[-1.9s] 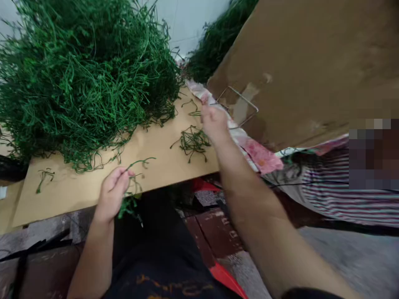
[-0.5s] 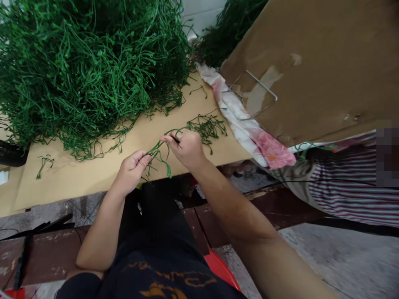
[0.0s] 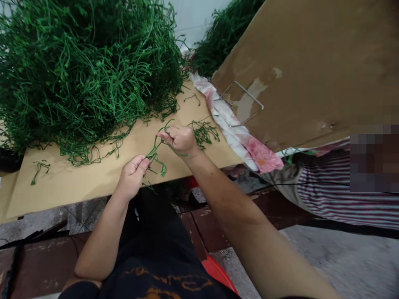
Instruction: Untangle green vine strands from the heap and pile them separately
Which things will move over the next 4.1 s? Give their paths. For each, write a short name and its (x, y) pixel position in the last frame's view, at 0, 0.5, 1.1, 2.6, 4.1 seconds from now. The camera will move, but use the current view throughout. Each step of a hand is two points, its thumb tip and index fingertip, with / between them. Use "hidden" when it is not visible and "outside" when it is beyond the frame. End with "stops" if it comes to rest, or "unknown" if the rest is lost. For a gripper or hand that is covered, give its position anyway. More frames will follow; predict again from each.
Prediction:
green vine sprig: (155, 153) (151, 156) (153, 158) (147, 149) (150, 145)
left hand: (151, 159)/(149, 169) (143, 161)/(141, 171) (146, 165)/(143, 175) (139, 166)/(141, 163) (158, 170)/(152, 166)
right hand: (160, 135)/(173, 140) (161, 139)/(170, 148) (158, 138)/(172, 145) (149, 140)/(152, 142) (150, 138)/(159, 146)

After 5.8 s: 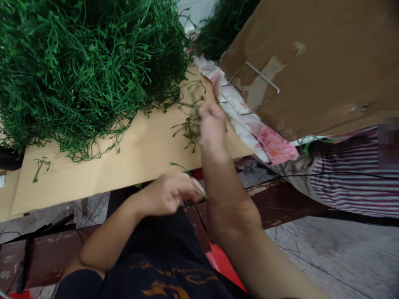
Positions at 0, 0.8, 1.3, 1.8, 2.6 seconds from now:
green vine sprig: (195, 104) (203, 112) (231, 107) (262, 88) (204, 119)
left hand: (188, 185)/(188, 198) (204, 135)/(201, 139) (218, 173)/(217, 183) (190, 124)/(191, 116) (205, 148)/(192, 162)
right hand: (195, 102)/(199, 120) (213, 104)/(214, 119) (225, 99)/(221, 116) (252, 94)/(229, 111) (204, 105)/(209, 122)

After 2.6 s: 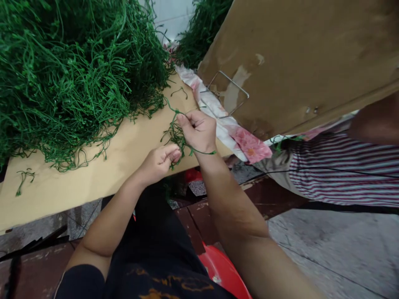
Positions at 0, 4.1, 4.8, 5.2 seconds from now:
left hand: (181, 153)/(172, 166) (95, 178)/(99, 177) (165, 150)/(169, 147) (153, 156)/(156, 146)
right hand: (179, 113)/(186, 128) (142, 157)/(137, 151) (178, 133)/(174, 126) (181, 134)/(180, 128)

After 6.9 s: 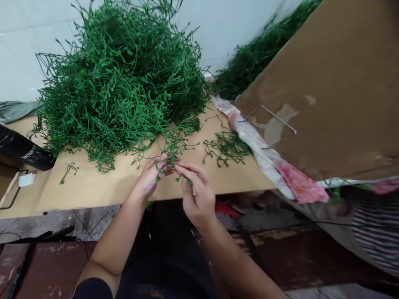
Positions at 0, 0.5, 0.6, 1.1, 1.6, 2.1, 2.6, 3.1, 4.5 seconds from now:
tangled green vine bunch: (173, 151) (161, 157) (160, 157) (138, 176) (146, 165) (145, 170) (145, 172) (145, 171) (142, 166)
left hand: (169, 154)/(174, 155) (155, 160)/(159, 158) (154, 157)/(163, 158) (130, 164)/(132, 177) (135, 168)/(144, 163) (136, 160)/(141, 161) (139, 159)/(149, 156) (140, 157)/(145, 158) (136, 154)/(138, 152)
right hand: (184, 179)/(176, 165) (171, 201)/(165, 182) (163, 203)/(155, 185) (166, 179)/(162, 165) (160, 165)/(155, 169) (165, 175)/(165, 166) (158, 179)/(157, 182) (160, 178)/(163, 181) (155, 181)/(159, 191)

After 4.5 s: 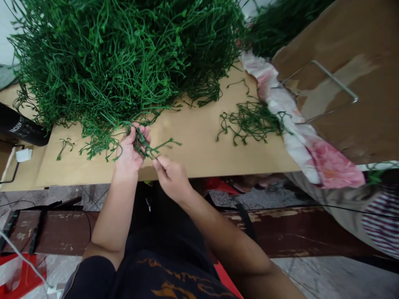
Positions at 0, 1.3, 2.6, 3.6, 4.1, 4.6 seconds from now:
tangled green vine bunch: (141, 143) (143, 149) (147, 155) (137, 155) (136, 151) (148, 147)
left hand: (134, 128)/(137, 126) (143, 137)/(154, 138) (153, 155)/(150, 167) (135, 160)/(141, 170) (141, 158)/(141, 168) (148, 177)/(147, 189)
right hand: (156, 159)/(159, 170) (245, 122)/(258, 112) (135, 143)/(145, 152) (135, 137)/(140, 147) (137, 142)/(139, 150) (151, 123)/(154, 128)

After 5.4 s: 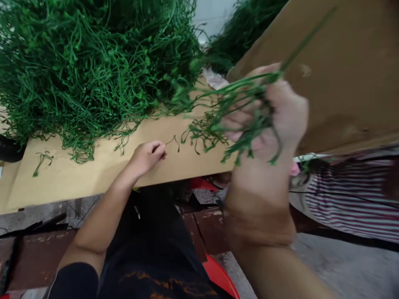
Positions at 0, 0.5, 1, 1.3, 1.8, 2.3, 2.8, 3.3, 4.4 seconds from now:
tangled green vine bunch: (240, 108) (221, 129) (165, 148) (160, 172) (141, 169) (138, 152) (134, 149) (134, 150) (130, 145)
left hand: (165, 148)/(165, 158) (171, 142)/(175, 127) (168, 161)/(160, 176) (162, 197)/(152, 209) (125, 195)/(133, 212) (92, 144)/(97, 151) (149, 160)/(140, 148) (135, 145)/(135, 156) (129, 139)/(129, 150)
right hand: (251, 73)/(259, 92) (228, 112)/(233, 113) (170, 124)/(170, 137) (167, 122)/(164, 134) (148, 124)/(151, 134) (146, 138)/(154, 139) (138, 144)/(137, 145) (132, 151)/(139, 155) (131, 147)/(135, 149)

